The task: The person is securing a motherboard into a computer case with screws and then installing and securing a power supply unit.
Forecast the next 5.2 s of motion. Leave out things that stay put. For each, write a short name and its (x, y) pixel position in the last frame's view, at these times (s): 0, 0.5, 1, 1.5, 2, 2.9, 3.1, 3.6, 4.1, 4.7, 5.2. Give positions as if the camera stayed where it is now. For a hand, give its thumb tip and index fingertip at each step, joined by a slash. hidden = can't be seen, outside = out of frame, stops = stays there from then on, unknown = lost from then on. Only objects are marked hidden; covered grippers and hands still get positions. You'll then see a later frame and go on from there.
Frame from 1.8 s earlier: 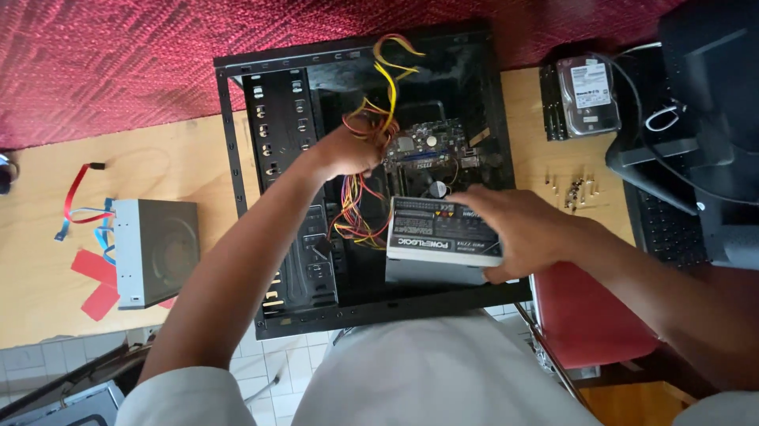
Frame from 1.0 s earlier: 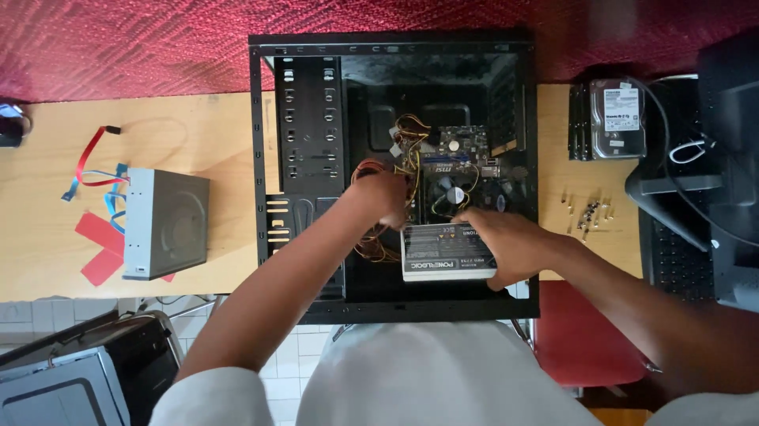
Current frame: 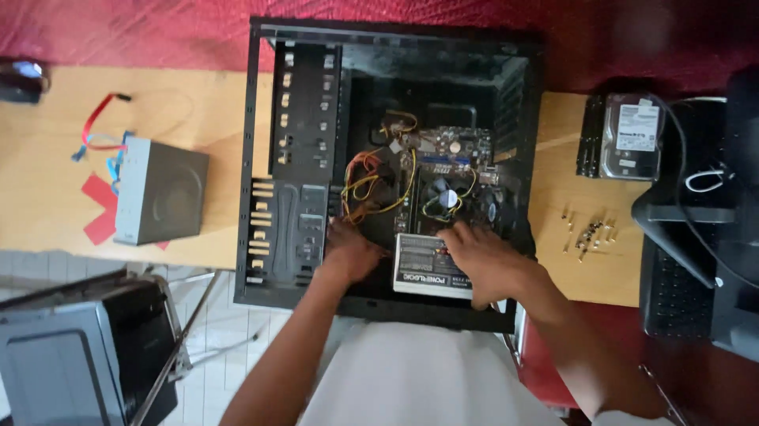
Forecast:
grey power supply unit: (439, 265) (440, 267) (443, 270) (443, 271) (442, 272) (432, 281) (433, 282) (430, 280) (443, 273) (456, 277) (456, 280)
bundle of coloured power cables: (372, 187) (383, 185) (382, 190) (385, 197) (371, 187) (376, 191) stops
left hand: (370, 247)/(339, 218) (396, 204)/(400, 187) (381, 205)/(382, 217) (420, 155)/(423, 152) (376, 122)/(374, 115) (427, 253)/(421, 200) (418, 291)/(409, 242) (410, 280)/(402, 255) (423, 281)/(412, 257) (433, 283)/(429, 259) (429, 277)/(430, 260)
right hand: (482, 304)/(441, 236) (483, 304)/(444, 234) (471, 312)/(447, 231) (483, 319)/(440, 237) (482, 318)/(441, 231) (451, 306)/(429, 243) (451, 304)/(438, 255) (462, 296)/(460, 264) (552, 288)/(540, 282) (533, 275)/(509, 270) (510, 283)/(498, 288)

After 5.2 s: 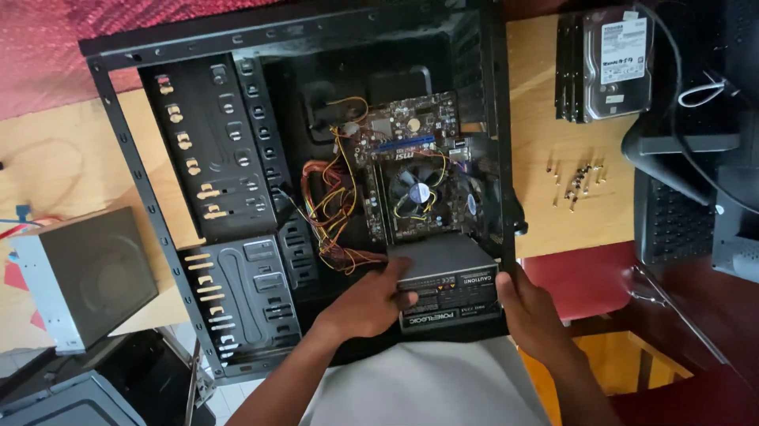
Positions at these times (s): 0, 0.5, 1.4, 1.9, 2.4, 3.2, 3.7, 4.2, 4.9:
grey power supply unit: (445, 285) (444, 282) (451, 291) (448, 292) (452, 299) (455, 308) (459, 310) (458, 318) (458, 318)
green-handled screwdriver: (521, 218) (521, 218) (521, 218) (521, 218) (521, 218) (525, 206) (588, 163) (554, 144) (596, 233)
left hand: (415, 295)/(412, 265) (427, 308)/(424, 267) (433, 297)/(410, 256) (434, 304)/(392, 251) (438, 343)/(385, 258) (430, 337)/(377, 261) (403, 315)/(381, 270) (392, 330)/(382, 313) (216, 348)/(197, 340)
right hand: (503, 274)/(490, 271) (511, 276)/(474, 259) (511, 285)/(493, 259) (515, 275)/(483, 264) (511, 300)/(492, 254) (525, 217)/(518, 203) (557, 179)/(576, 166) (547, 166)/(568, 158) (530, 240)/(551, 251)

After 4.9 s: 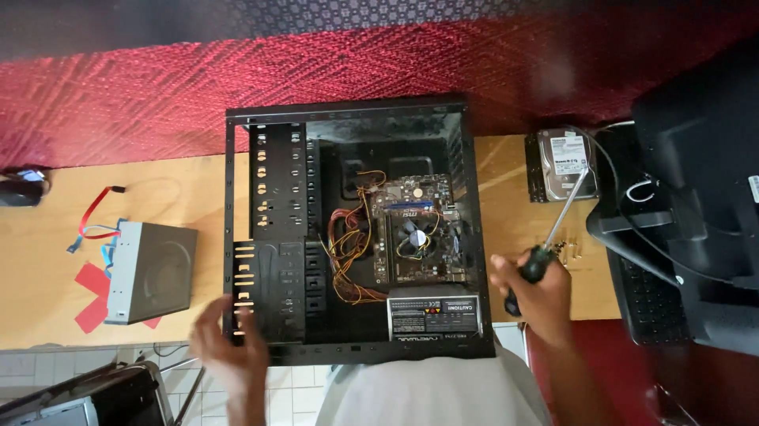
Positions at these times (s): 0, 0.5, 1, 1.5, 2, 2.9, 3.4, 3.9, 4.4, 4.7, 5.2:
grey power supply unit: (433, 315) (433, 315) (433, 315) (433, 315) (433, 315) (419, 317) (416, 319) (426, 320) stops
green-handled screwdriver: (544, 251) (474, 302) (485, 353) (494, 356) (505, 357) (532, 328) (539, 319) (533, 321) (558, 317) (560, 315) (566, 310)
small metal screw: hidden (435, 325) (403, 321) (408, 340) (426, 342) (508, 297) (507, 285) (487, 289) (488, 304) (490, 302) (496, 299)
left hand: (241, 308)/(229, 300) (424, 341)/(437, 335) (390, 324)/(398, 313) (401, 341)/(411, 334) (421, 343)/(431, 336) (420, 314)/(392, 279) (412, 305)/(406, 294) (422, 305)/(410, 294) (416, 306)/(411, 296) stops
right hand: (498, 261)/(516, 273) (441, 334)/(459, 327) (490, 373)/(478, 341) (499, 370)/(495, 338) (519, 366)/(508, 348) (509, 351)/(517, 344) (504, 339)/(503, 315) (517, 337)/(508, 327) (545, 325)/(546, 316) (544, 320)/(548, 315) (547, 316)/(551, 311)

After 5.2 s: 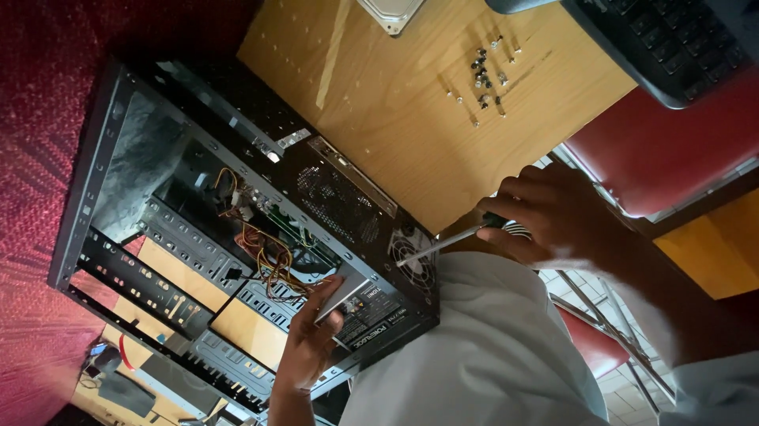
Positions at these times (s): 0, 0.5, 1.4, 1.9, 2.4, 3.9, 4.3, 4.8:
grey power supply unit: (362, 311) (362, 311) (370, 297) (361, 303) (355, 315) (356, 317) (359, 314) (364, 304)
green-handled screwdriver: (484, 225) (478, 218) (481, 215) (484, 195) (484, 181) (486, 183) (477, 178) (480, 180)
small metal screw: (400, 263) (396, 263) (396, 257) (404, 240) (415, 224) (414, 220) (412, 225) (406, 231)
left hand: (337, 314)/(344, 283) (337, 313)/(347, 286) (337, 307)/(343, 283) (369, 371)/(334, 296) (359, 386)/(329, 307) (360, 386)/(333, 312) (365, 381)/(334, 308) (371, 368)/(337, 298)
right hand: (476, 230)/(484, 211) (468, 224)/(480, 197) (490, 246)/(493, 190) (514, 205)/(500, 183) (510, 197)/(487, 172) (538, 189)/(502, 161) (523, 178)/(495, 161) (535, 179)/(478, 152)

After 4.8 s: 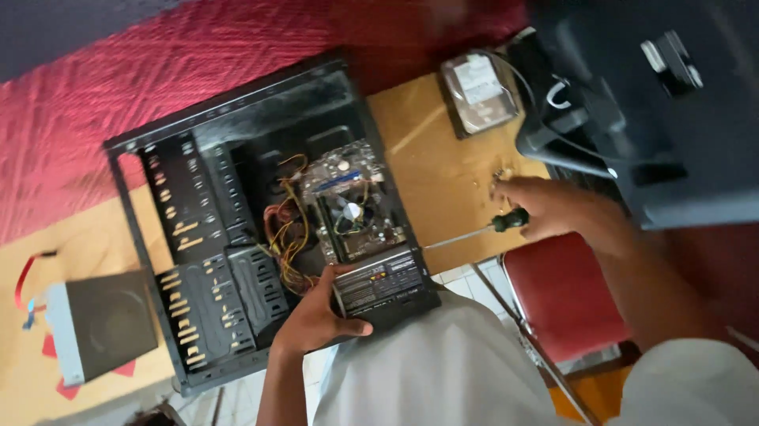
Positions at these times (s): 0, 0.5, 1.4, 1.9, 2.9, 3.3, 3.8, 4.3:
right hand: (526, 234)/(498, 207) (531, 226)/(509, 210) (527, 243)/(509, 222) (518, 221)/(511, 228) (526, 230)/(516, 227) (530, 239)/(511, 217) (520, 227)/(509, 214) (528, 240)/(512, 211)

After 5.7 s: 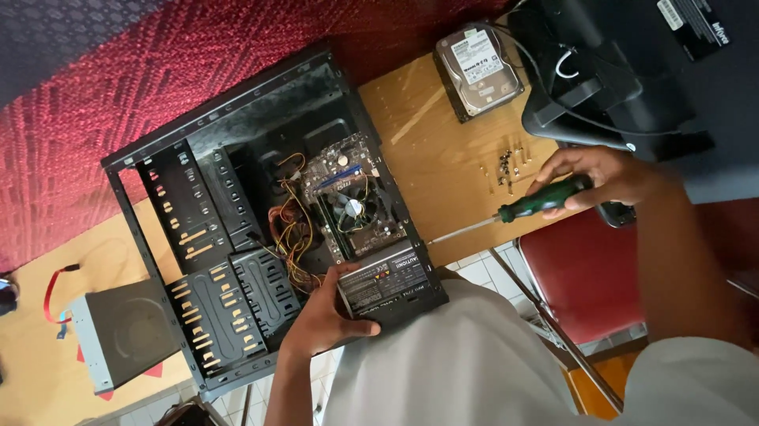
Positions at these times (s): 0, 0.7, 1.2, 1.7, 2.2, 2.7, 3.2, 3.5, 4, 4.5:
green-handled screwdriver: (503, 214) (499, 209) (501, 214) (503, 213) (508, 210) (519, 205) (516, 202) stops
small metal screw: (431, 241) (429, 243) (430, 243) (430, 242) (434, 239) (449, 231) stops
right hand: (568, 205)/(542, 182) (555, 165)/(551, 167) (565, 187)/(556, 163) (558, 175)/(551, 173) (587, 185)/(567, 157) (590, 164)/(574, 175) (600, 171)/(567, 151) (593, 172)/(566, 148) (579, 170)/(567, 161) (580, 178)/(564, 157)

